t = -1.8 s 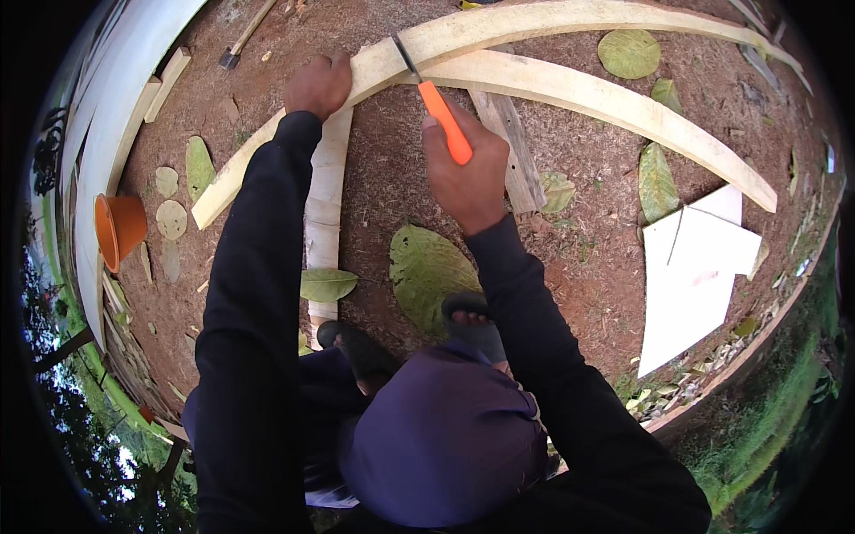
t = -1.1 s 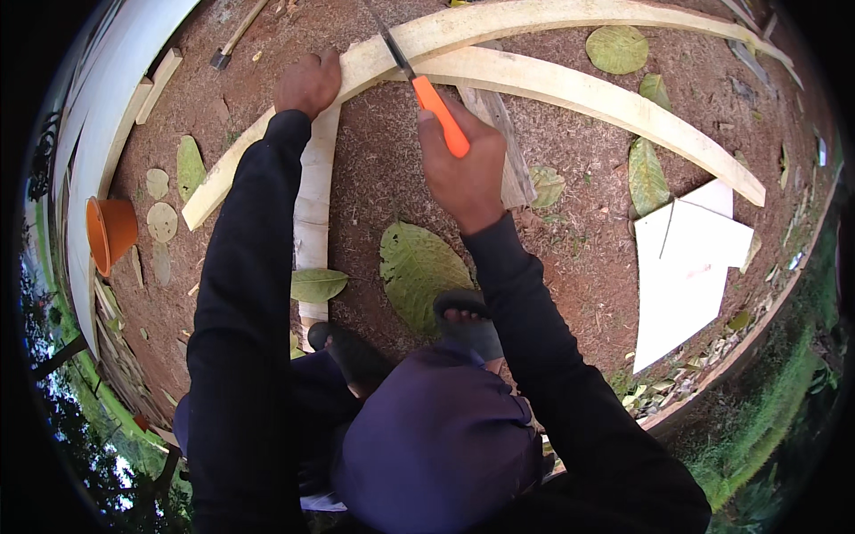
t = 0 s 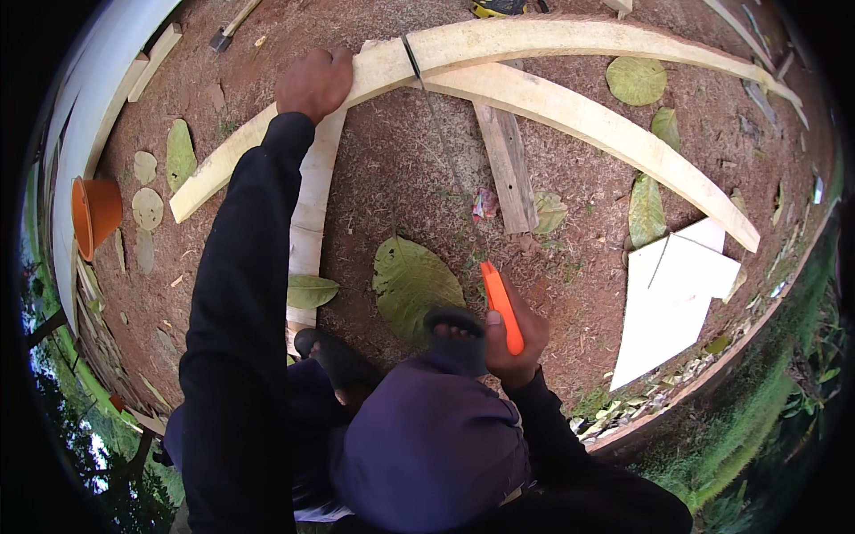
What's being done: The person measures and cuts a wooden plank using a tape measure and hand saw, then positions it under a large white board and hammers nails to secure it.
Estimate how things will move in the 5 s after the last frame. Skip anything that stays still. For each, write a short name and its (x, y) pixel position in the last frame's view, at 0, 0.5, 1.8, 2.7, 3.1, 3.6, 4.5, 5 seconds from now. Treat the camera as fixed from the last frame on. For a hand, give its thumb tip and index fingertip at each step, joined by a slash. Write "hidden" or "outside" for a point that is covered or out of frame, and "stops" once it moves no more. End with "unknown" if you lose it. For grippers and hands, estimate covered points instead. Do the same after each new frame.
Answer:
hand saw with blue blade and orange handle: (461, 200) (454, 156) (571, 228) (571, 244) (584, 254) (585, 249) stops
long wooden plank with bark edge: (594, 36) (598, 28) (677, 38) (693, 110) (711, 117) (709, 142) (631, 169) (652, 165)
short squared wooden plank: (261, 129) (257, 129) (295, 153) stops
left hand: (340, 47)/(322, 59) (341, 49)/(325, 65) (437, 57)/(416, 19) (488, 174)/(479, 142) (495, 176)/(480, 140) (492, 242)/(497, 190) (327, 334)/(315, 285) (303, 320)/(297, 276)
right hand: (490, 308)/(499, 262) (483, 258)/(487, 218) (501, 328)/(533, 299) (518, 307)/(554, 279) (517, 290)/(554, 260) (537, 297)/(563, 269) (576, 209)/(556, 193) (517, 208)/(504, 209)

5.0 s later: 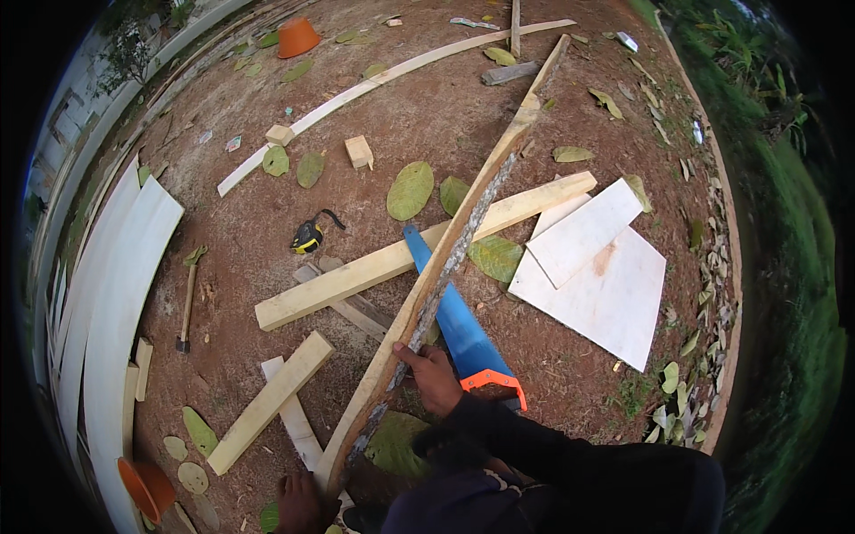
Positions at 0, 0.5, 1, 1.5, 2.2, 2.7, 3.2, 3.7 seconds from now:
long wooden plank with bark edge: (461, 234) (477, 231) (481, 182) (515, 111) stops
left hand: (338, 506)/(311, 476) (362, 490)/(333, 455) (289, 459)/(240, 418) (319, 523)/(321, 519) (329, 520)/(338, 518) outside outside (282, 472)/(280, 464)
right hand: (396, 347)/(400, 354) (377, 451)/(373, 443) (434, 269)/(428, 272) (455, 278)/(449, 266) (452, 382)/(449, 378) (380, 382)/(374, 368) (355, 368)/(353, 342) (394, 351)/(391, 327)

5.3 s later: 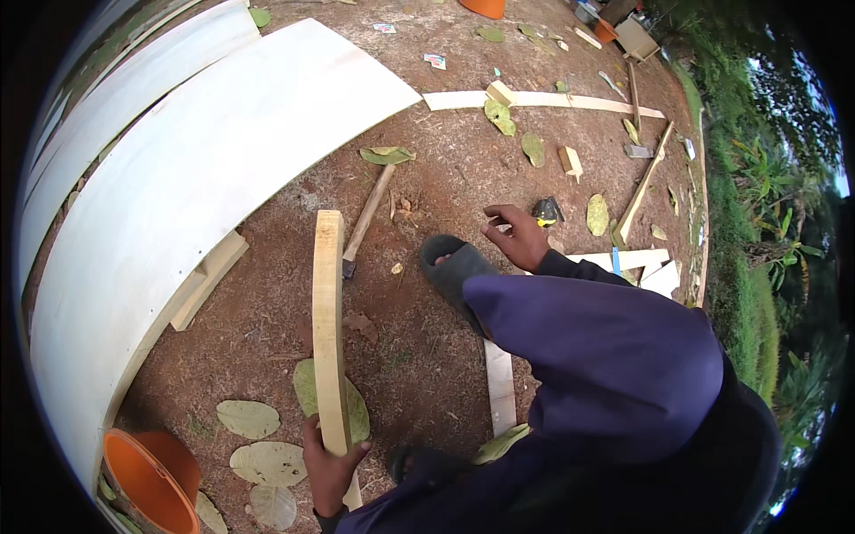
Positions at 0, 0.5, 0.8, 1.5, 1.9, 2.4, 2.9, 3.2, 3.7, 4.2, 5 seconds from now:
short squared wooden plank: (329, 340) (276, 381) (304, 316) (347, 230) (367, 188) (336, 213) (333, 203) (317, 191) (309, 183) (302, 190) (296, 190)
small wooden block: (501, 93) (501, 93) (501, 90) (395, 131) stops
left hand: (364, 443)/(326, 413) (357, 476)/(314, 471) (349, 439)/(310, 428) (334, 339)/(306, 317) (326, 268)/(309, 242) (320, 239)/(304, 217) (261, 304)/(246, 303) (236, 290)/(222, 285) (219, 270)/(210, 269) (209, 270)/(201, 277) (217, 276)/(208, 281)
right hand: (489, 227)/(491, 208) (534, 130)/(551, 121) (499, 105)/(511, 95) (408, 150)/(412, 141) (414, 131)/(420, 118) (421, 111)/(422, 118) (428, 107)/(425, 111) (430, 103)/(424, 107) (425, 100)/(418, 105) (418, 99)/(410, 103) (409, 106)/(403, 104)

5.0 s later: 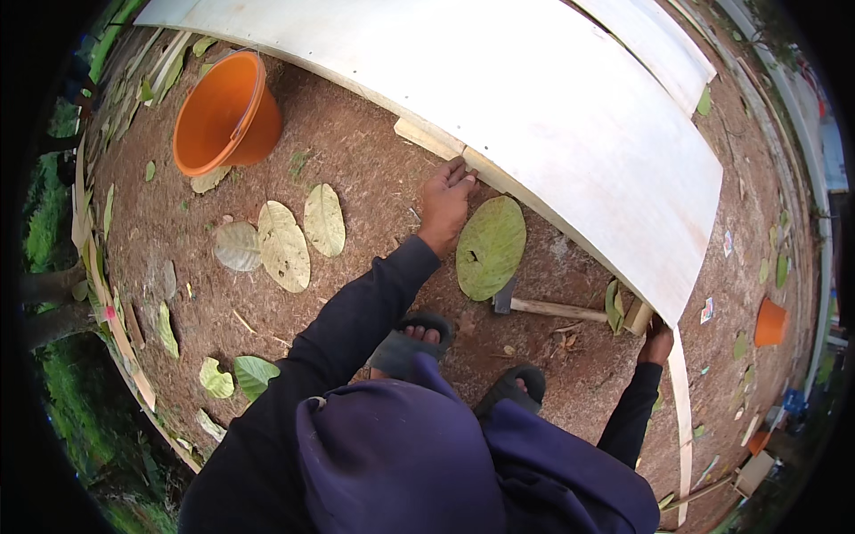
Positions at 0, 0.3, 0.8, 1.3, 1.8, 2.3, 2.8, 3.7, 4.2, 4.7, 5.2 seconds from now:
short squared wooden plank: (568, 228) (564, 227) (574, 237) (566, 240) (581, 235) (573, 235) (567, 238) (599, 262) (614, 277) stops
left hand: (472, 175)/(463, 159) (484, 174)/(470, 157) (474, 166)/(466, 156) (502, 180)/(491, 182) (517, 181)/(520, 193) (518, 183)/(523, 194) (508, 179)/(516, 192) (543, 218)/(572, 203) (537, 203)/(559, 193) stops
right hand: (662, 317)/(663, 309) (663, 317)/(663, 310) (667, 319)/(663, 309) (660, 317)/(659, 310) (664, 319)/(665, 311) (653, 325)/(662, 310) (653, 321)/(656, 311) (643, 301)/(663, 285) (642, 310)/(659, 295) (646, 312)/(657, 298) (651, 308)/(646, 305)

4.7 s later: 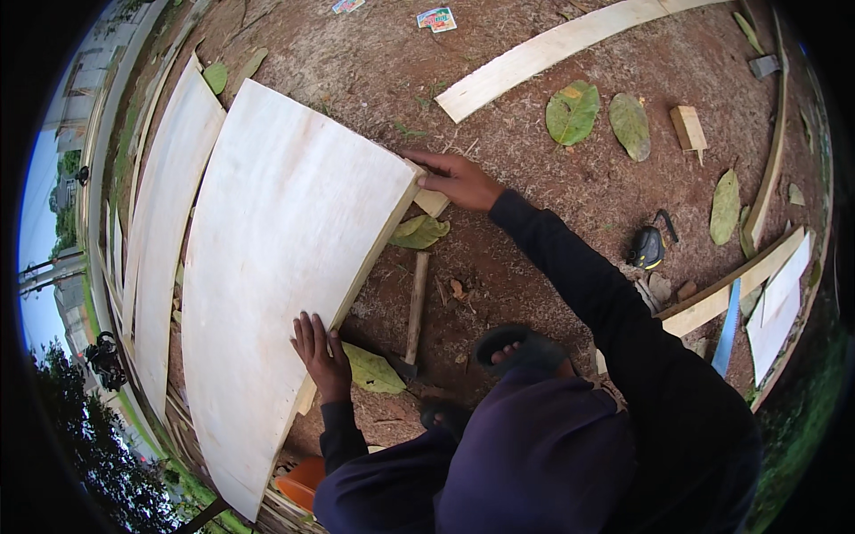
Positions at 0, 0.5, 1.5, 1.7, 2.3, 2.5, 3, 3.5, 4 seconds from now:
short squared wooden plank: (374, 254) (371, 262) (362, 287) (356, 283) (361, 264) (360, 267) (358, 289) hidden hidden
left hand: (329, 334)/(314, 314) (329, 336)/(315, 317) (348, 342)/(326, 339) (324, 350)/(336, 340) (309, 336)/(330, 325) (308, 338)/(331, 332) (323, 353)/(344, 336) (332, 458)/(340, 450) (357, 389)/(360, 386)
right hand: (417, 180)/(402, 155) (411, 174)/(413, 173) (439, 134)/(442, 139) (447, 110)/(448, 115) (450, 92)/(444, 88) (463, 107)/(448, 92) (466, 101)/(469, 99) (459, 122)/(472, 121) (463, 135)/(475, 139)

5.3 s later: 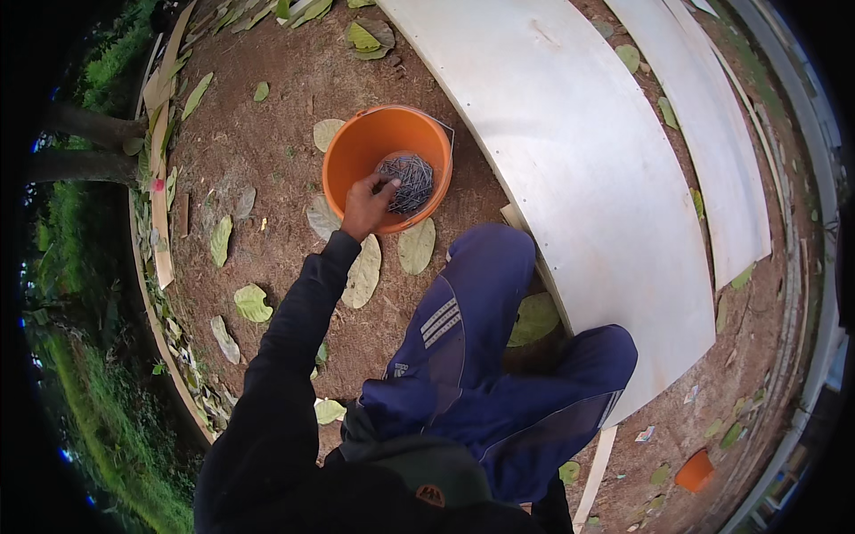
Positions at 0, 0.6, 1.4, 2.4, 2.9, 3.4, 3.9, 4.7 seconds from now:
hammer with wooden handle: hidden hidden hidden hidden hidden (636, 411) (629, 390) (636, 380)
handful of metal nails: hidden hidden (378, 159) (386, 176) (391, 178) (537, 390) (544, 327) (548, 243)
left hand: (400, 190)/(396, 186) (406, 196)/(407, 181) (378, 164)/(389, 160) (385, 166)/(395, 155) (391, 172)/(404, 158) (531, 399)/(550, 381) (520, 383)/(523, 378) (554, 255)/(549, 248)
right hand: (543, 448)/(536, 447) (536, 466)/(531, 463) (524, 466)/(520, 469) (520, 466)/(517, 468) (520, 470)/(517, 473) (548, 406)/(541, 397) (545, 390)/(546, 387) (585, 392)/(579, 386)

